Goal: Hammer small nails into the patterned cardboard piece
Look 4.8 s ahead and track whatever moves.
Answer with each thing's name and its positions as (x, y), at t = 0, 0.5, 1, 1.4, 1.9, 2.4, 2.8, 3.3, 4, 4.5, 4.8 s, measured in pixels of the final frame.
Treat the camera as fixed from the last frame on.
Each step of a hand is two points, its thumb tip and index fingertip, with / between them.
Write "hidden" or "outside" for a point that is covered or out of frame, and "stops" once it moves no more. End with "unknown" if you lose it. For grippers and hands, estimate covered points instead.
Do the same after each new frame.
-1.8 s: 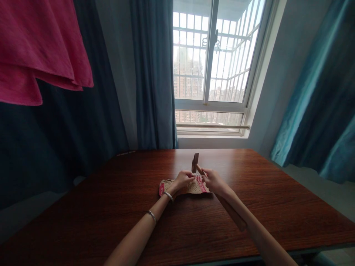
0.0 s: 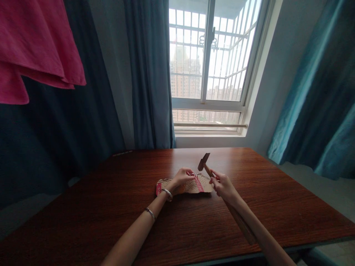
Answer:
left hand: (195, 177)/(194, 176) (196, 177)/(194, 177) (196, 177)/(195, 177) (196, 179)/(195, 175) (185, 181)/(185, 175) (184, 180)/(184, 178) (187, 178)/(186, 169) (194, 177)/(194, 163) (195, 176)/(196, 170) stops
right hand: (212, 178)/(207, 171) (211, 178)/(206, 171) (208, 178)/(202, 172) (208, 177)/(203, 171) (211, 178)/(207, 171) (218, 181)/(220, 175) (219, 182)/(221, 177) (217, 183)/(218, 177) (215, 182)/(216, 176) stops

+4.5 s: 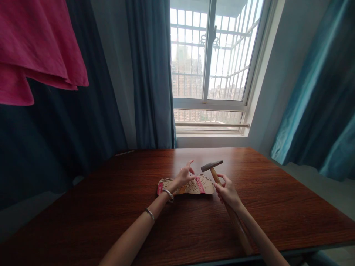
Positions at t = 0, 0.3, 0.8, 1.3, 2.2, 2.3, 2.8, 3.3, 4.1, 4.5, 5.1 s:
hammer with wooden handle: (224, 197) (224, 197) (224, 196) (220, 195) (218, 194) (218, 194) (218, 193) (217, 194) (219, 195) (233, 196) (233, 199)
left hand: (195, 177)/(197, 169) (195, 177)/(197, 168) (195, 176)/(197, 168) (196, 177)/(196, 163) (198, 177)/(198, 166) (198, 177)/(198, 166) (197, 177)/(197, 166) (198, 177)/(197, 166) (197, 178)/(197, 167) (192, 174)/(192, 163) (191, 179)/(190, 172)
right hand: (215, 183)/(215, 176) (215, 183)/(216, 177) (216, 183)/(214, 174) (210, 179)/(202, 172) (208, 180)/(200, 175) (208, 180)/(200, 174) (209, 178)/(200, 172) (207, 179)/(199, 175) (208, 178)/(205, 169) (224, 182)/(226, 179) (226, 187)/(225, 186)

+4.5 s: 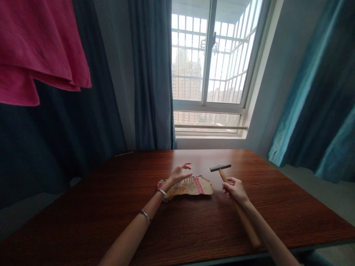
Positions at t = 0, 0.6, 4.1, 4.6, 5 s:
hammer with wooden handle: (232, 197) (231, 200) (214, 195) (215, 196) (223, 193)
left hand: (192, 175)/(191, 164) (191, 180)/(190, 173) unknown
right hand: (223, 183)/(225, 181) (224, 188)/(223, 187) (205, 182)/(204, 184) (206, 183)/(202, 183) (212, 177)/(213, 170)

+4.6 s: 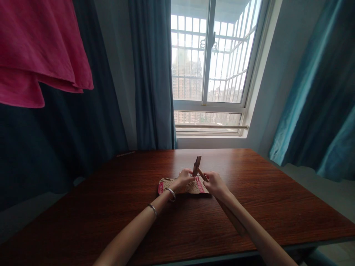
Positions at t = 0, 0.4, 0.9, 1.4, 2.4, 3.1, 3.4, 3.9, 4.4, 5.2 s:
hammer with wooden handle: (215, 194) (223, 191) (234, 197) (233, 197) (229, 193) (229, 193) (229, 193) (229, 193) (229, 193) hidden
right hand: (206, 181)/(203, 182) (212, 176)/(213, 168) (227, 184)/(227, 182) (227, 184)/(227, 184) (211, 177)/(209, 177) (199, 179)/(199, 170) stops

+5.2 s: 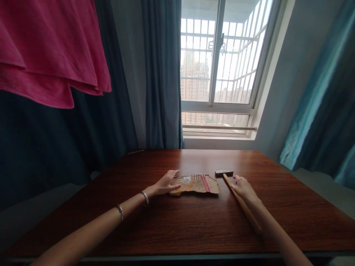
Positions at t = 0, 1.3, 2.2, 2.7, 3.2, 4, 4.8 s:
hammer with wooden handle: hidden (173, 196) (123, 203) (123, 208) (126, 202) stops
patterned cardboard piece with nails: (193, 185) (193, 185) (193, 185) (192, 184) (192, 185) (223, 177) (256, 182)

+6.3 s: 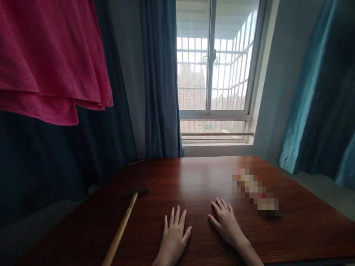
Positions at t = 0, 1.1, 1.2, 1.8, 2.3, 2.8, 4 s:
patterned cardboard piece with nails: (254, 189) (252, 187) (252, 187) (225, 184) (187, 182) (168, 181) (166, 183)
right hand: (212, 215)/(212, 202) (251, 195)/(271, 184) (251, 195)/(270, 183) (228, 194)/(237, 176) (191, 194)/(198, 171) (174, 195)/(181, 171) (175, 188)/(181, 170)

